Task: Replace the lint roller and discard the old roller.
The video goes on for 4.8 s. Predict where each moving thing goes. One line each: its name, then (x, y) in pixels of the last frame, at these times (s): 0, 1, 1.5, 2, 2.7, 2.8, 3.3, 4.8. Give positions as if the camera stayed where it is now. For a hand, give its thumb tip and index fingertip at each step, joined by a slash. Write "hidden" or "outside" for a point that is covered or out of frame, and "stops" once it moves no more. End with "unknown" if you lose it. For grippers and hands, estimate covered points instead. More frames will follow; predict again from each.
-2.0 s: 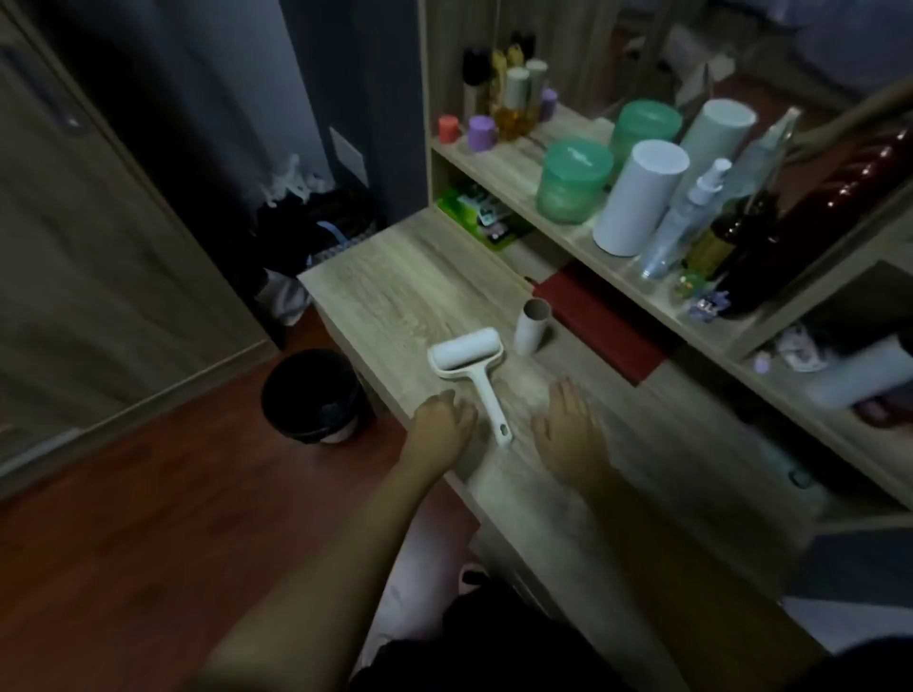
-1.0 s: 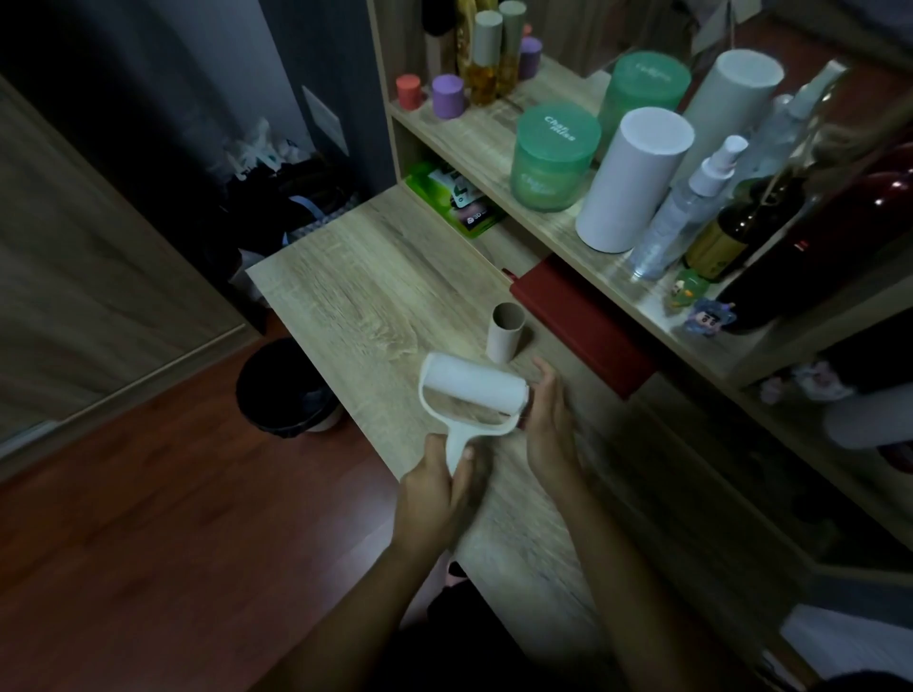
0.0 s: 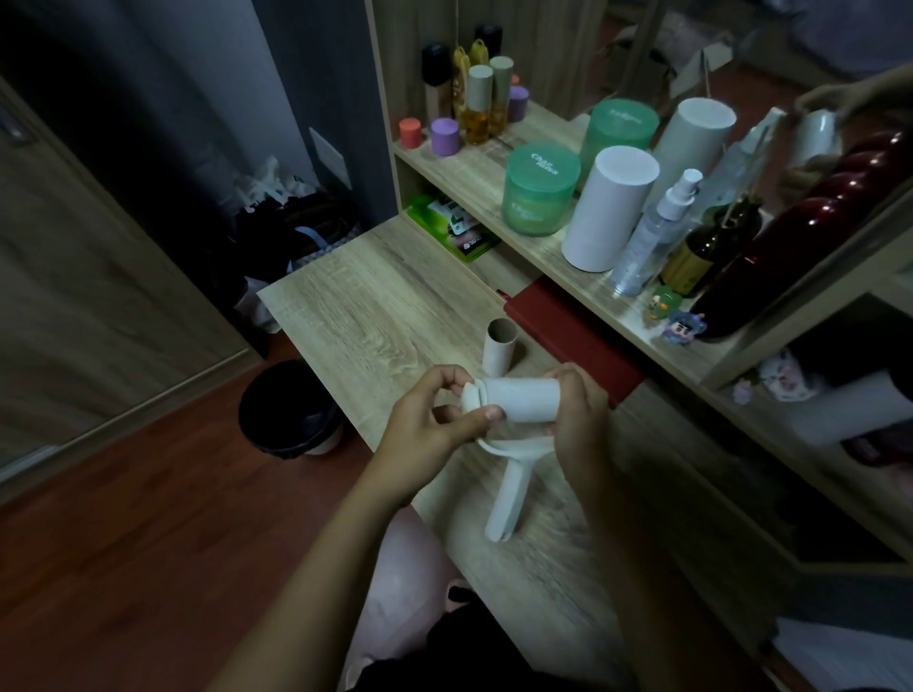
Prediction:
white lint roller handle: (519, 462) (508, 460) (525, 443) (542, 449) (536, 492) (535, 493) (542, 496) (542, 496)
glossy white lint roll: (519, 399) (507, 386) (495, 381) (497, 385) (464, 393) (464, 392) (470, 403) (503, 428)
round white end cap: hidden hidden (551, 364) (553, 369) (533, 383) (529, 385) (516, 394) (497, 407)
round white end cap: (472, 397) hidden hidden hidden hidden hidden hidden (444, 416)
left hand: (499, 411)/(477, 389) (481, 377)/(466, 324) (463, 384)/(447, 359) (464, 386)/(452, 364) (431, 398)/(423, 384) (431, 398)/(425, 384) (437, 405)/(427, 385) (448, 406)/(446, 393)
right hand: (558, 371)/(539, 379) (557, 366)/(542, 380) (561, 370)/(540, 346) (570, 371)/(545, 353) (555, 432)/(545, 428) (552, 436)/(545, 434) (515, 391)/(502, 374) (495, 439)/(519, 421)

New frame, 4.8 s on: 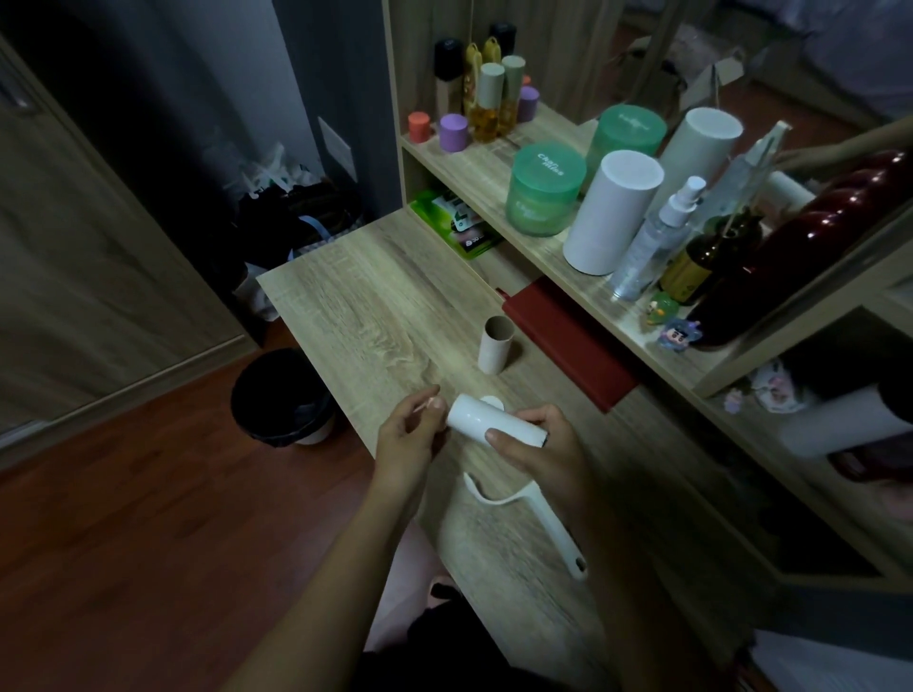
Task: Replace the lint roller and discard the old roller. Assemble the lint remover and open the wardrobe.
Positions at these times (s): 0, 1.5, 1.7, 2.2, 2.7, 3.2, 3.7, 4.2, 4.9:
glossy white lint roll: (495, 425) (255, 380) (280, 393) (306, 411) stops
matte white lint roll: (495, 345) (495, 345) (495, 345) (495, 345) (495, 345) (495, 345) (495, 345) (491, 344) (505, 368)
round white end cap: (437, 410) hidden hidden hidden hidden (442, 431) (442, 431) (453, 426) (457, 372)
left hand: (441, 399)/(440, 387) (155, 368)/(143, 361) (184, 377)/(170, 373) (238, 409)/(237, 414) (197, 374)/(192, 377) (116, 274)/(131, 273) (324, 401)/(331, 374) (457, 445)/(467, 423) (469, 386)/(453, 351)
right hand: (486, 434)/(511, 418) (199, 360)/(214, 359) (236, 374)/(248, 373) (274, 403)/(298, 397) (229, 369)/(253, 364) (158, 282)/(198, 269) (399, 355)/(425, 320) (483, 354)/(480, 307) (529, 355)/(518, 339)

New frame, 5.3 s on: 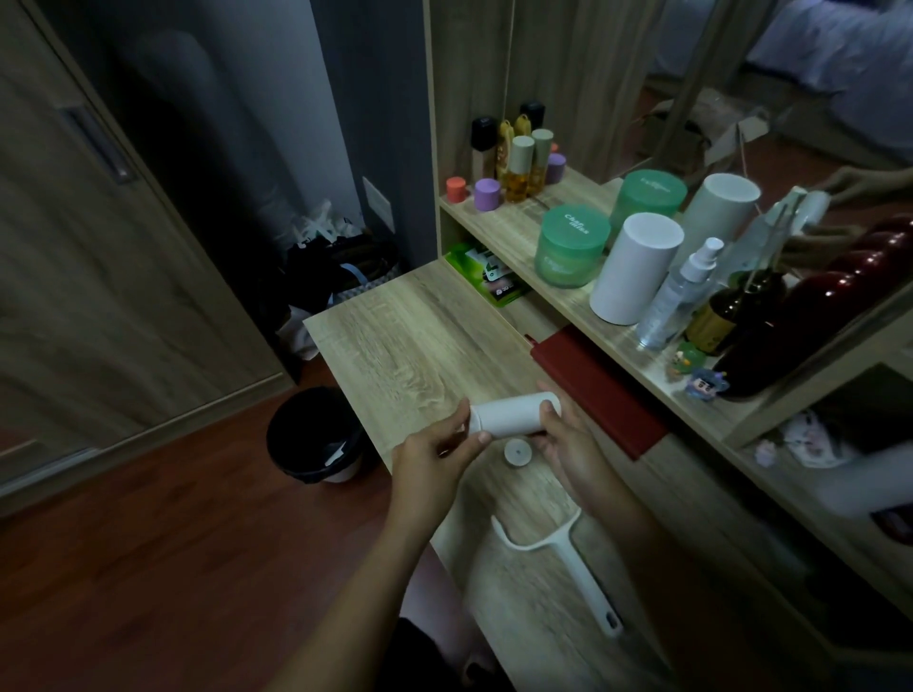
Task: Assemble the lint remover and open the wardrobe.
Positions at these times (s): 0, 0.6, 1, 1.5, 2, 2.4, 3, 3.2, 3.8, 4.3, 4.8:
white lint roller handle: (561, 539) (561, 539) (561, 539) (561, 539) (561, 539) (561, 539) (549, 514) (545, 472) (532, 475) (519, 466) (509, 454)
matte white lint roll: (514, 415) (463, 393) (459, 397) (462, 422) (465, 416) (481, 393) (483, 407) (457, 419) (470, 475) (461, 464) (453, 450)
round white end cap: (518, 452) (517, 452) (513, 449) (514, 415) (516, 412) (518, 377) (516, 389) (494, 420) (488, 516) (470, 510) (459, 501)
round white end cap: (472, 419) (418, 402) hidden hidden hidden hidden hidden hidden hidden hidden hidden
left hand: (484, 434)/(466, 400) (438, 410)/(409, 378) (421, 415)/(403, 389) (422, 431)/(419, 405) (428, 423)/(422, 397) (441, 394)/(441, 390) (448, 411)/(454, 420) (426, 407)/(434, 405) (450, 436)/(468, 422) (481, 439)/(463, 421) (478, 451)/(455, 403)
right hand: (539, 404)/(532, 384) (515, 450)/(511, 417) (505, 447)/(504, 427) (512, 434)/(511, 398) (515, 427)/(515, 391) (532, 407)/(534, 373) (555, 500)/(550, 527) (551, 454)/(551, 490) (525, 454)/(554, 489) (513, 455)/(541, 476) (506, 447)/(532, 467)

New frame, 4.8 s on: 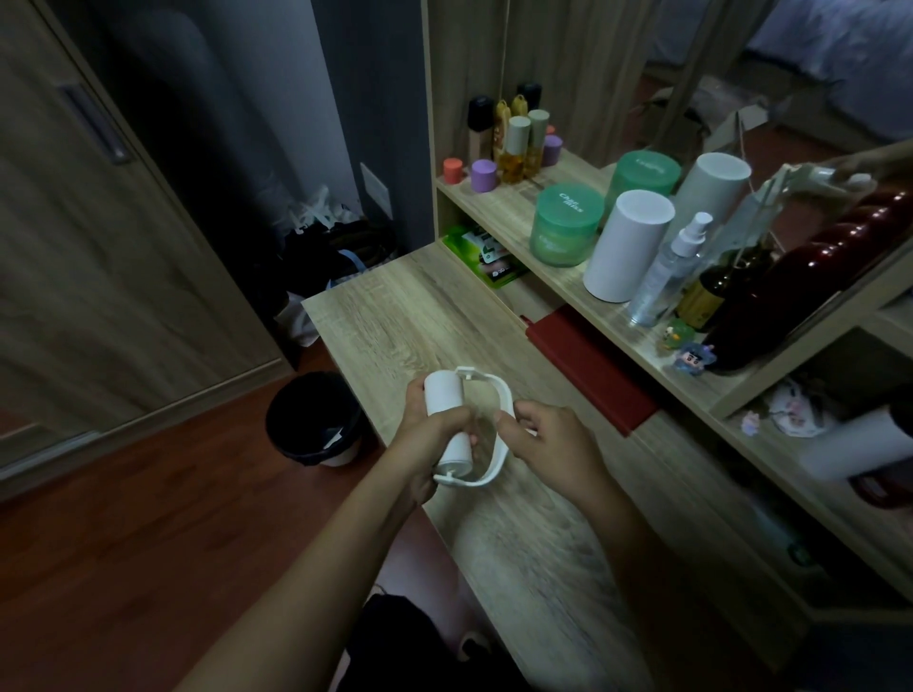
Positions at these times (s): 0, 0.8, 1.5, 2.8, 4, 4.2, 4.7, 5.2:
white lint roller handle: (504, 428) (509, 425) (537, 415) (534, 435) (541, 452) stops
matte white lint roll: (448, 421) (450, 419) (484, 405) (453, 408) (469, 378) (493, 391) (480, 401) (485, 412)
round white end cap: (454, 469) (454, 469) (486, 456) hidden (468, 407) (482, 421) (462, 427) (454, 437)
round white end cap: hidden hidden hidden (444, 366) (490, 363) (516, 384) (557, 375) (527, 380)
left hand: (473, 420)/(450, 375) (479, 425)/(451, 369) (511, 412)/(489, 366) (488, 416)/(452, 404) (494, 371)/(494, 377) (517, 385)/(518, 389) (512, 390)/(512, 397) (508, 417)/(524, 407)
right hand: (499, 414)/(524, 436) (500, 408)/(513, 425) (528, 397)/(555, 418) (532, 428)/(542, 453) (535, 404)/(541, 394) (524, 396)/(524, 369) (555, 384)/(564, 388) (528, 392)/(534, 390)

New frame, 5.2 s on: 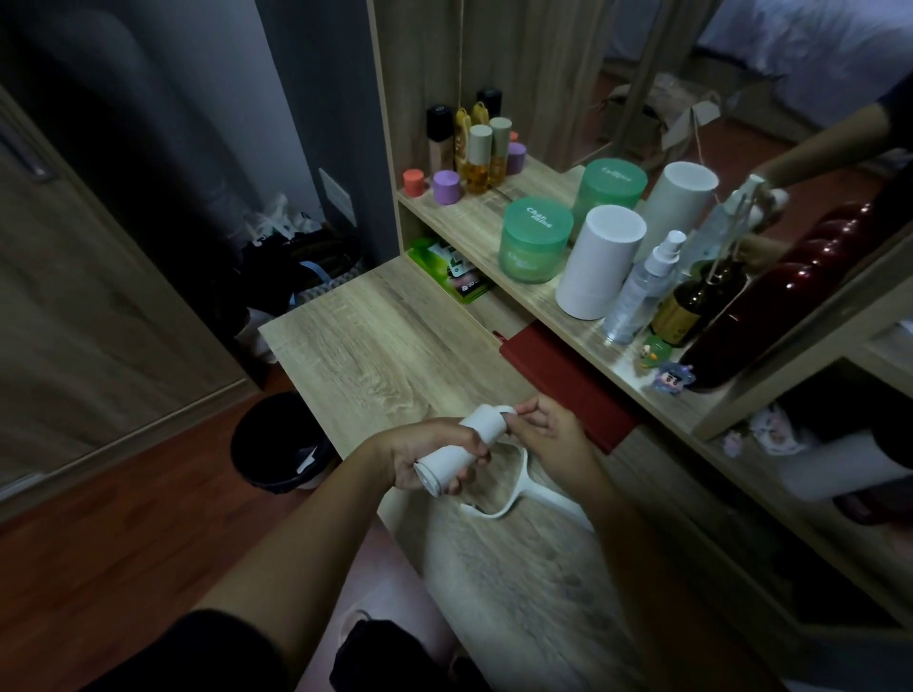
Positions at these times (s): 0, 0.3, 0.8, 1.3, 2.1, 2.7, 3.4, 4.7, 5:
white lint roller handle: (526, 487) (526, 487) (526, 487) (526, 487) (526, 487) (526, 487) (523, 484) (509, 444) (507, 449)
matte white lint roll: (461, 448) (462, 447) (466, 447) (460, 434) (477, 435) (482, 435) (469, 438) (452, 425) (454, 432)
round white end cap: (429, 478) (431, 477) (434, 477) (436, 464) (453, 471) (462, 476) (455, 479) (451, 472) hidden
left hand: (485, 453)/(502, 437) (488, 450)/(501, 438) (493, 454)/(505, 435) (488, 433)/(499, 432) (494, 385)/(515, 433) (494, 416)/(498, 430) (477, 419)/(481, 422) (478, 416)/(456, 383) (479, 443)/(460, 392)
right hand: (505, 421)/(512, 419) (512, 424)/(506, 412) (515, 431)/(502, 408) (448, 493)/(519, 370) (449, 475)/(539, 357) (464, 491)/(539, 361) (520, 474)/(534, 495) (503, 438)/(520, 466) (506, 435)/(513, 460)

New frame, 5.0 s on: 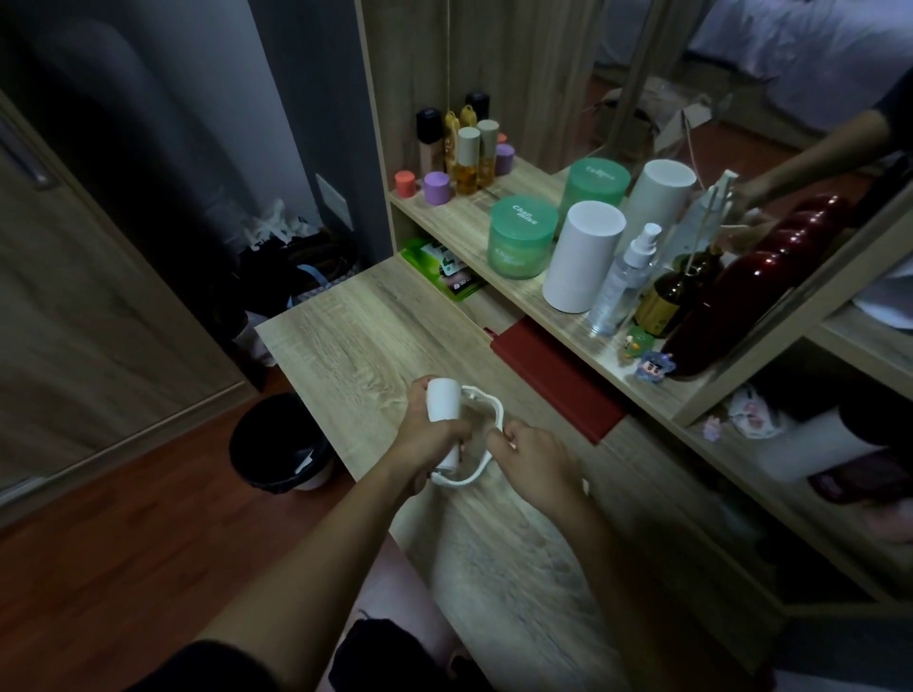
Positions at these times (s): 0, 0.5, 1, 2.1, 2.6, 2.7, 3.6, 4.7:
white lint roller handle: (495, 438) (494, 439) (493, 449) (492, 440) (495, 438) (495, 443) (502, 444) (169, 325)
matte white lint roll: (444, 422) (449, 421) (451, 430) (457, 418) (468, 400) (470, 403) (479, 392) (201, 288)
left hand: (468, 432)/(449, 383) (476, 437)/(459, 387) (477, 450)/(459, 397) (474, 440)/(461, 384) (475, 421)/(460, 381) (478, 425)/(462, 383) (475, 399)/(455, 338) (50, 279)/(61, 251)
right hand: (493, 424)/(501, 448) (501, 410)/(502, 426) (502, 419)/(497, 441) (506, 404)/(503, 431) (499, 414)/(489, 454) (499, 416)/(487, 455) (505, 432)/(492, 440) (195, 332)/(227, 310)

